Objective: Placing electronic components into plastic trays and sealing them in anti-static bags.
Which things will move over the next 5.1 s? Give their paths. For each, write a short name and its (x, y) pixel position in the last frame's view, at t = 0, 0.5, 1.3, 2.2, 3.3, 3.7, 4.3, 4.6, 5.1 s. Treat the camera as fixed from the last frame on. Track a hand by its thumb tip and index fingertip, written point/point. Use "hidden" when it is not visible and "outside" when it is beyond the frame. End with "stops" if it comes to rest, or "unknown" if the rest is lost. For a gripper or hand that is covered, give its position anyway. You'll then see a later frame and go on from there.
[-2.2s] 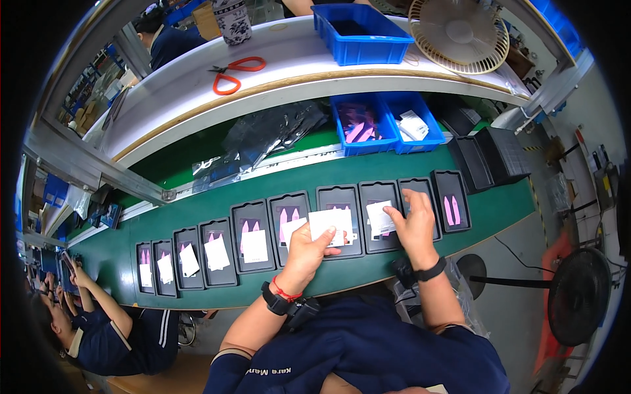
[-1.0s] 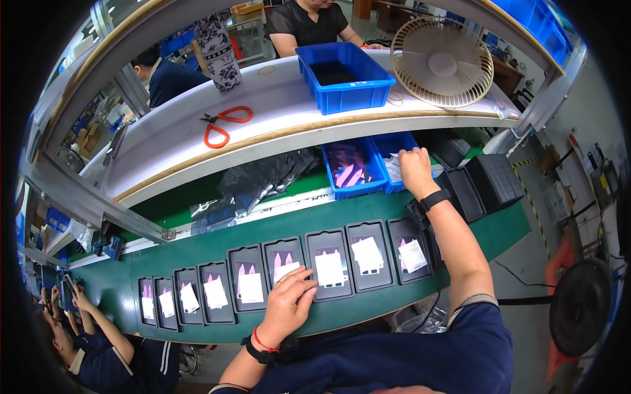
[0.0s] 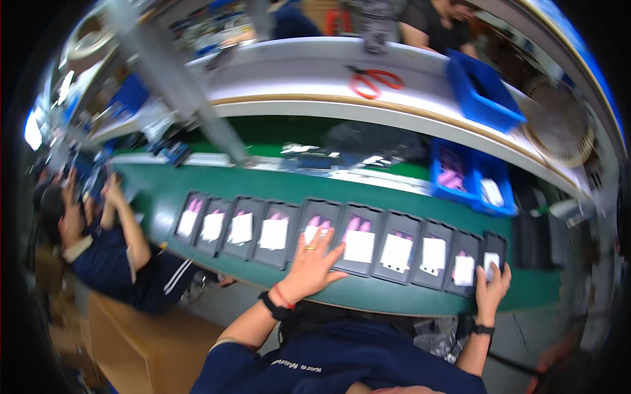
silver anti-static bag: hidden hidden hidden (292, 154) (189, 211) (184, 212) stops
silver anti-static bag: hidden hidden hidden (343, 142) (211, 216) (202, 223) stops
silver anti-static bag: hidden hidden hidden hidden hidden hidden (340, 147) (333, 145) (245, 220)
left hand: (344, 277)/(342, 245) (335, 274)/(339, 248) (347, 276)/(352, 260) (332, 168)/(315, 161) (198, 234)/(197, 218) (188, 230)/(190, 221) (346, 171)/(352, 144) (321, 159)/(334, 151) (235, 246)/(246, 223)
right hand: (481, 270)/(493, 264) (486, 269)/(495, 264) (487, 268)/(495, 254) (366, 167)/(349, 151) (212, 245)/(213, 231) (239, 226)/(230, 216) (375, 164)/(355, 132) (371, 164)/(346, 138) (366, 147)/(354, 140)

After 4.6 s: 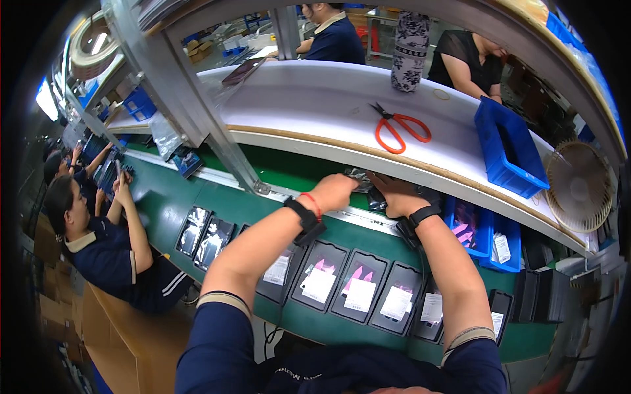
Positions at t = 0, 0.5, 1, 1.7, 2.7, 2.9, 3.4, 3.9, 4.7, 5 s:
silver anti-static bag: (357, 181) (253, 246) (252, 245) (241, 245) stops
silver anti-static bag: hidden (380, 183) (278, 260) hidden (274, 262) stops
silver anti-static bag: hidden hidden hidden (395, 193) (320, 265) (317, 265) (316, 271) stops
silver anti-static bag: hidden hidden hidden hidden (373, 269) (363, 276) stops
silver anti-static bag: hidden hidden hidden hidden hidden hidden (389, 194) (395, 200) (399, 294) (396, 288)
silver anti-static bag: hidden hidden hidden hidden hidden hidden hidden hidden (409, 194) (402, 179)
left hand: (342, 195)/(357, 187) (242, 269)/(257, 249) (256, 283)/(256, 250) (393, 205)/(392, 174) (326, 316)/(321, 273) (322, 309)/(322, 265) (360, 216)/(378, 193) (380, 215)/(393, 179) (407, 214)/(408, 177) (397, 193)/(400, 185)
right hand: (392, 206)/(371, 175) (391, 191)/(380, 181) (280, 288)/(280, 277) (417, 194)/(415, 177) (367, 289)/(367, 276) (376, 277)/(373, 268) (410, 206)/(402, 196) (410, 200)/(399, 182) (392, 325)/(396, 308) (378, 327)/(393, 314)

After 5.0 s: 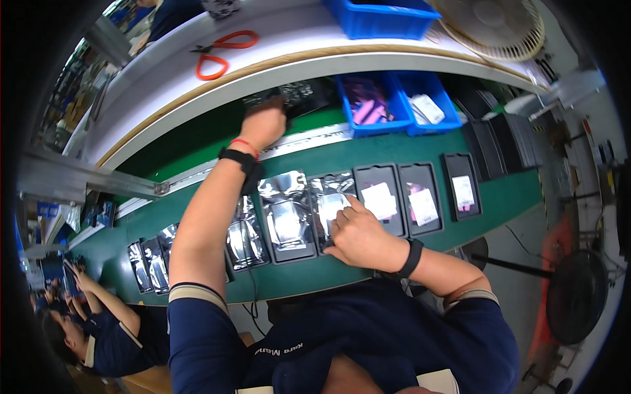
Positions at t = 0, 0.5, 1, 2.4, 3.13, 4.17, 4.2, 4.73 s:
black plastic tray: (139, 266) (139, 266) (139, 266) (139, 266) (115, 275) hidden hidden hidden
black plastic tray: (156, 266) (156, 266) (156, 266) (156, 266) (128, 270) hidden hidden hidden
black plastic tray: (176, 257) (176, 257) (176, 257) (176, 257) (143, 259) (116, 277) stops
black plastic tray: (201, 254) (201, 254) (201, 254) (201, 254) (144, 272) (128, 273) stops
black plastic tray: (246, 234) (246, 234) (246, 234) (246, 234) (169, 255) (141, 262) stops
black plastic tray: (289, 224) (289, 224) (289, 224) (289, 224) (198, 248) (158, 257) stops
black plastic tray: (335, 211) (335, 211) (335, 211) (335, 211) (233, 245) (181, 254) stops
black plastic tray: (380, 201) (380, 201) (380, 201) (369, 193) (264, 227) (210, 239) stops
black plastic tray: (420, 198) (420, 198) (420, 198) (412, 196) (320, 223) (256, 226) stops
black plastic tray: (461, 186) (461, 186) (461, 186) (461, 186) (461, 186) (441, 183) (441, 184) (452, 193)
silver anti-static bag: (139, 264) (139, 264) (139, 264) (139, 264) (114, 274) hidden hidden hidden
silver anti-static bag: (156, 264) (156, 264) (156, 264) (156, 264) (127, 268) hidden hidden hidden
silver anti-static bag: (169, 241) (169, 241) (169, 241) (169, 241) (142, 257) (116, 277) stops
silver anti-static bag: (201, 250) (201, 250) (201, 250) (201, 250) (143, 271) (128, 273) stops
silver anti-static bag: (246, 232) (246, 232) (246, 232) (246, 232) (170, 252) (141, 262) stops
silver anti-static bag: (287, 211) (287, 211) (287, 211) (287, 211) (197, 239) (158, 254) stops
silver anti-static bag: (333, 205) (329, 205) (329, 205) (329, 205) (239, 238) (181, 254) stops
silver anti-static bag: (281, 98) (324, 133) (389, 190) (361, 193) (256, 232) (209, 238) stops
silver anti-static bag: hidden hidden hidden (407, 195) (315, 224) (256, 226) stops
white paper card: (462, 191) (462, 191) (462, 191) (462, 191) (462, 191) (445, 195) (445, 195) (460, 196)
left hand: (284, 114)/(283, 105) (307, 148)/(310, 131) (373, 212)/(385, 196) (371, 251)/(379, 213) (147, 267)/(135, 268) (427, 198)/(427, 200) (428, 199)/(427, 201) (435, 200)/(431, 203)
right hand: (334, 253)/(342, 232) (420, 207)/(431, 194) (417, 198)/(418, 190) (418, 197)/(428, 189) (334, 216)/(345, 209) (431, 210)/(459, 186) (432, 211)/(459, 188) (451, 209)/(466, 197)

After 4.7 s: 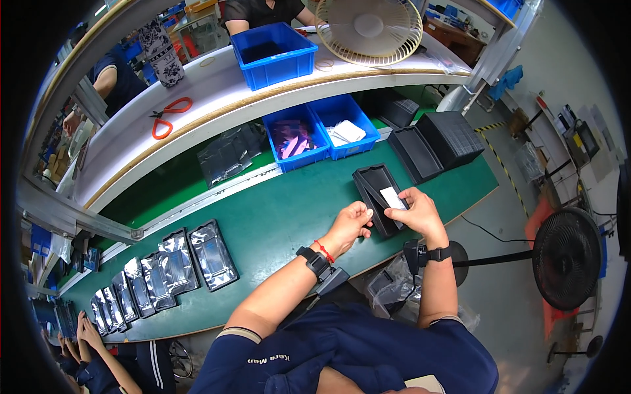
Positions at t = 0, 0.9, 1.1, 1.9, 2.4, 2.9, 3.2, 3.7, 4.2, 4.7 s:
black plastic tray: (385, 199) (307, 221) (284, 235) (272, 244) (273, 247) (244, 242) (222, 247) (214, 250) stops
silver anti-static bag: hidden hidden hidden (226, 159) (268, 226) (239, 234) (218, 242) (213, 248) stops
white paper card: (392, 200) (314, 225) (289, 237) (274, 247) hidden hidden hidden hidden hidden hidden
black plastic tray: (375, 209) (381, 194) (381, 194) (381, 194) (381, 194) (372, 194) (343, 205) (286, 236) (249, 231) (245, 236)
black plastic tray: hidden hidden hidden hidden hidden hidden hidden (288, 240) (323, 214) (297, 227)
left hand: (371, 210)/(368, 214) (271, 200)/(264, 189) (235, 198)/(226, 185) (210, 176)/(223, 151) (266, 249)/(273, 226) (280, 269)/(248, 237) (258, 268)/(223, 240) (288, 234)/(288, 235) (262, 217)/(256, 224) (300, 254)/(284, 228)
right hand: (387, 213)/(403, 200) (312, 253)/(325, 221) (289, 263)/(302, 228) (297, 235)/(300, 219) (347, 223)/(353, 214) (381, 203)/(394, 189) (365, 207)/(366, 200) (292, 253)/(297, 248) (343, 203)/(341, 211) (422, 162)/(432, 161)

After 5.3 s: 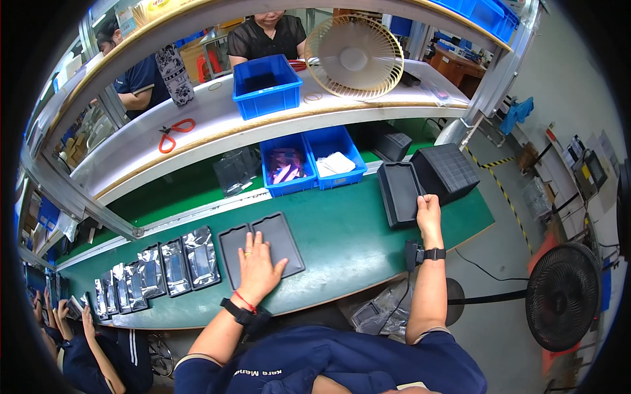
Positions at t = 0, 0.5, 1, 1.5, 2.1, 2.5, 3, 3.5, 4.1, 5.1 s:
black plastic tray: (238, 254) (238, 254) (238, 254) (238, 254) (238, 254) (238, 254) (192, 261) stops
black plastic tray: (277, 245) (277, 245) (277, 245) (277, 245) (277, 245) (277, 245) (221, 261) (214, 267) stops
black plastic tray: (400, 193) (353, 217) (333, 228) (319, 234) (300, 237) (300, 237) (251, 248) (245, 257) stops
black plastic tray: hidden (358, 217) (340, 228) (329, 234) (346, 238) (341, 238) (289, 250) (280, 248) stops
black plastic tray: hidden (364, 216) (401, 215) (378, 223) (380, 225) (379, 223) (323, 238) (318, 239) stops
black plastic tray: hidden hidden hidden hidden hidden hidden (400, 213) (407, 210) (367, 221) (369, 233)
left hand: (285, 263)/(268, 246) (361, 226)/(357, 227) (343, 228)/(335, 236) (341, 234)/(330, 243) (361, 231)/(353, 241) (345, 276)/(349, 259) (287, 290)/(292, 275) (316, 271)/(318, 260) (374, 222)/(361, 225) (403, 218)/(398, 205)
right hand: (418, 200)/(424, 197) (363, 233)/(373, 232) (418, 213)/(419, 216) (392, 210)/(391, 218) (397, 210)/(393, 219) (391, 226)/(398, 205) (333, 243)/(350, 222) (418, 218)/(422, 215) (399, 227)/(400, 229) (416, 225)/(415, 228)

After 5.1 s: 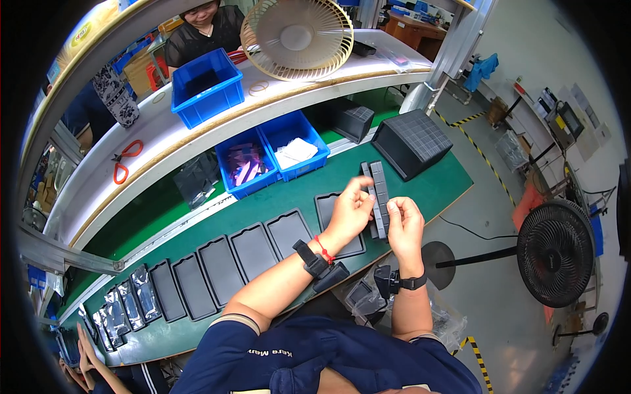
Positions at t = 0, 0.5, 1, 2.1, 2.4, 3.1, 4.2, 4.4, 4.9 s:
black plastic tray: (168, 291) (168, 291) (168, 291) (168, 291) (168, 291) (168, 291) (168, 291) (143, 302) (139, 307)
black plastic tray: (194, 287) (194, 287) (194, 287) (194, 287) (194, 287) (194, 287) (194, 287) (163, 302) (159, 306)
black plastic tray: (221, 271) (221, 271) (221, 271) (221, 271) (221, 271) (221, 271) (221, 271) (185, 290) (182, 294)
black plastic tray: (254, 253) (254, 253) (254, 253) (254, 253) (254, 253) (254, 253) (254, 253) (207, 279) (208, 282)
black plastic tray: (291, 236) (291, 236) (291, 236) (291, 236) (291, 236) (291, 236) (291, 236) (233, 268) (233, 272)
black plastic tray: (337, 224) (337, 224) (337, 224) (332, 226) (330, 225) (287, 226) (287, 248) (267, 253) (257, 255)
black plastic tray: (370, 200) (364, 201) (333, 198) (304, 228) (363, 199) (295, 228) stops
black plastic tray: hidden (373, 199) (347, 199) (370, 187) (370, 187) (370, 187) (350, 191) (345, 203) (343, 215)
black plastic tray: (383, 199) (390, 199) (375, 218) (375, 218) (375, 218) (375, 218) (375, 218) (375, 218) (362, 215)
black plastic tray: hidden (381, 200) (356, 204) (429, 203) (417, 194) (417, 212) (417, 215) (417, 215) (404, 207)
left hand: (376, 197)/(369, 184) (376, 200)/(367, 206) (356, 204)/(346, 210) (352, 261)/(359, 237) (339, 268)/(344, 240) (335, 244)/(346, 219) (327, 279)/(321, 243) (312, 282)/(301, 248) (312, 282)/(303, 244)
right hand: (392, 203)/(391, 206) (402, 198)/(398, 202) (393, 195)/(398, 194) (431, 185)/(429, 183) (424, 183)/(427, 179) (423, 200)/(440, 188) (356, 225)/(361, 218) (355, 229)/(362, 226) (380, 220)/(387, 204)

